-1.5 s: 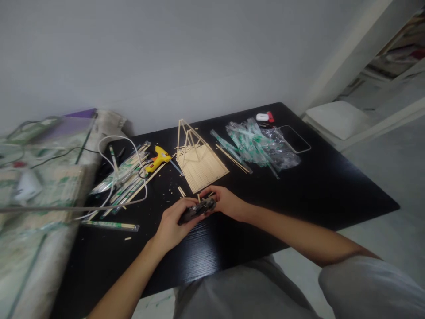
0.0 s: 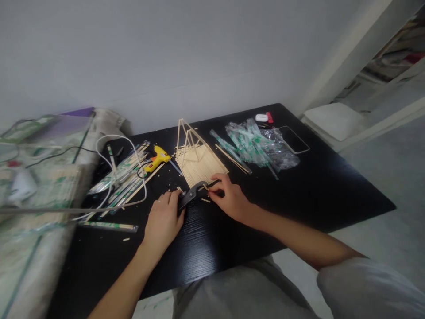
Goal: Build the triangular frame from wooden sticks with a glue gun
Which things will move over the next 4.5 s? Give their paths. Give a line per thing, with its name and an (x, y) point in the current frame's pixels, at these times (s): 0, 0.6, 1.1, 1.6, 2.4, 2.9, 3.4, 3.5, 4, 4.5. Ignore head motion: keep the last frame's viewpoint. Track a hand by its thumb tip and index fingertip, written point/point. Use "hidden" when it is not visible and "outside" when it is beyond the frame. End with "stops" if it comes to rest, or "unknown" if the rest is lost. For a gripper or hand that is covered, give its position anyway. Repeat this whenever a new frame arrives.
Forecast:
black cutting pliers: (189, 195) (191, 198) (190, 198) (179, 197) (187, 205) (189, 206) (191, 202) (189, 200) (179, 189) (178, 187)
short wooden stick piece: (207, 188) (206, 188) (204, 189) (205, 200) stops
left hand: (181, 205)/(182, 192) (183, 207)/(182, 201) (179, 209)/(180, 204) (183, 201)/(175, 200) (186, 208)/(180, 208) (190, 208)/(180, 213) (189, 206)/(175, 214) (186, 203)/(173, 213) (171, 195)/(173, 214) (169, 194)/(175, 211)
right hand: (209, 193)/(209, 180) (210, 193)/(208, 182) (208, 195)/(206, 187) (204, 202)/(204, 199) (207, 212)/(200, 194) (204, 198)/(202, 200) (206, 190)/(206, 193) (208, 187)/(208, 189) (214, 183)/(215, 185) (221, 181)/(215, 181)

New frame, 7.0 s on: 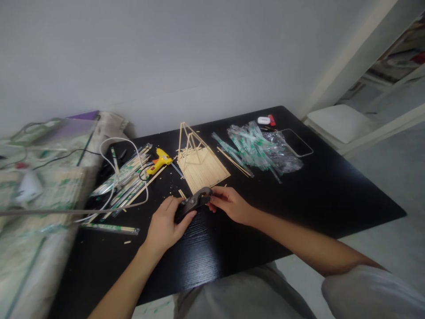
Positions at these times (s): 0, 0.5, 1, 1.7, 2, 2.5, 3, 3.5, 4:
black cutting pliers: (194, 202) (194, 203) (194, 203) (194, 203) (194, 203) (193, 204) (192, 204) (186, 198) (185, 197)
short wooden stick piece: (208, 205) hidden hidden hidden hidden hidden hidden (204, 200) (206, 195)
left hand: (192, 211)/(187, 202) (192, 211)/(187, 204) (192, 211)/(187, 206) (192, 211)/(186, 210) (192, 212)/(186, 204) (192, 212)/(187, 201) (192, 211)/(186, 211) (185, 205)/(183, 216) (181, 199)/(190, 218)
right hand: (206, 198)/(208, 203) (205, 198)/(207, 205) (206, 200)/(208, 205) (203, 201)/(205, 206) (204, 200)/(206, 205) (204, 201)/(207, 206) (204, 202)/(204, 204) (205, 201)/(199, 198) (207, 198)/(205, 193)

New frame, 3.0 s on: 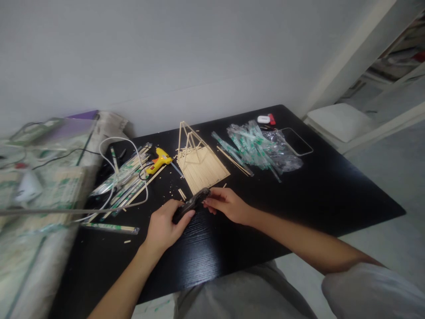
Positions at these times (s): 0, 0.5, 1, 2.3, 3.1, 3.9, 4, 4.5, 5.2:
black cutting pliers: (192, 203) (186, 197) (185, 196) (198, 203) (188, 197) (177, 190) stops
short wooden stick piece: hidden (203, 199) (206, 194) hidden (212, 197) (212, 197) (212, 197) hidden hidden
left hand: (191, 211)/(186, 210) (185, 204)/(183, 215) (181, 199)/(190, 217) (196, 209)/(203, 219) (186, 201)/(197, 210) (175, 193)/(190, 200) stops
right hand: (204, 201)/(203, 203) (205, 200)/(199, 197) (206, 197)/(205, 192) (205, 200)/(205, 202) (216, 190)/(219, 194) (214, 186)/(211, 196) (211, 188)/(207, 193) (207, 194)/(205, 196) (212, 187)/(204, 190)

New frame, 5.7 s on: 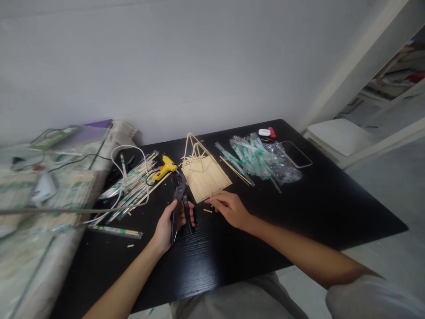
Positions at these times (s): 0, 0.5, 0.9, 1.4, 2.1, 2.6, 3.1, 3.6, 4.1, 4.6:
right hand: (210, 199)/(205, 204) (216, 193)/(206, 196) (211, 197)/(203, 197) (210, 198)/(215, 213) (213, 196)/(208, 208) (207, 204)/(213, 214) (208, 203)/(208, 207) (213, 196)/(208, 195) (220, 185)/(230, 194) (216, 197)/(213, 196)

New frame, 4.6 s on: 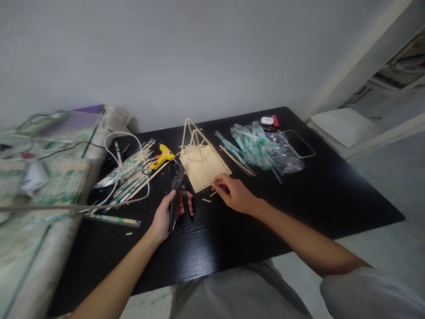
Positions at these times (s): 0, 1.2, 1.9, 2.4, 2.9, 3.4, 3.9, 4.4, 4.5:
black cutting pliers: (178, 183) (177, 184) (189, 194) (196, 198) stops
left hand: (178, 190)/(191, 195) (175, 188)/(189, 193) (192, 205)/(187, 194) (195, 206)/(190, 195) (195, 207)/(192, 197) (196, 207)/(192, 196) (196, 207)/(191, 198) (195, 207)/(191, 203) (195, 206)/(191, 205)
right hand: (215, 187)/(213, 186) (212, 195)/(213, 195) (207, 197)/(205, 194) (208, 194)/(209, 193) (209, 193)/(208, 194) stops

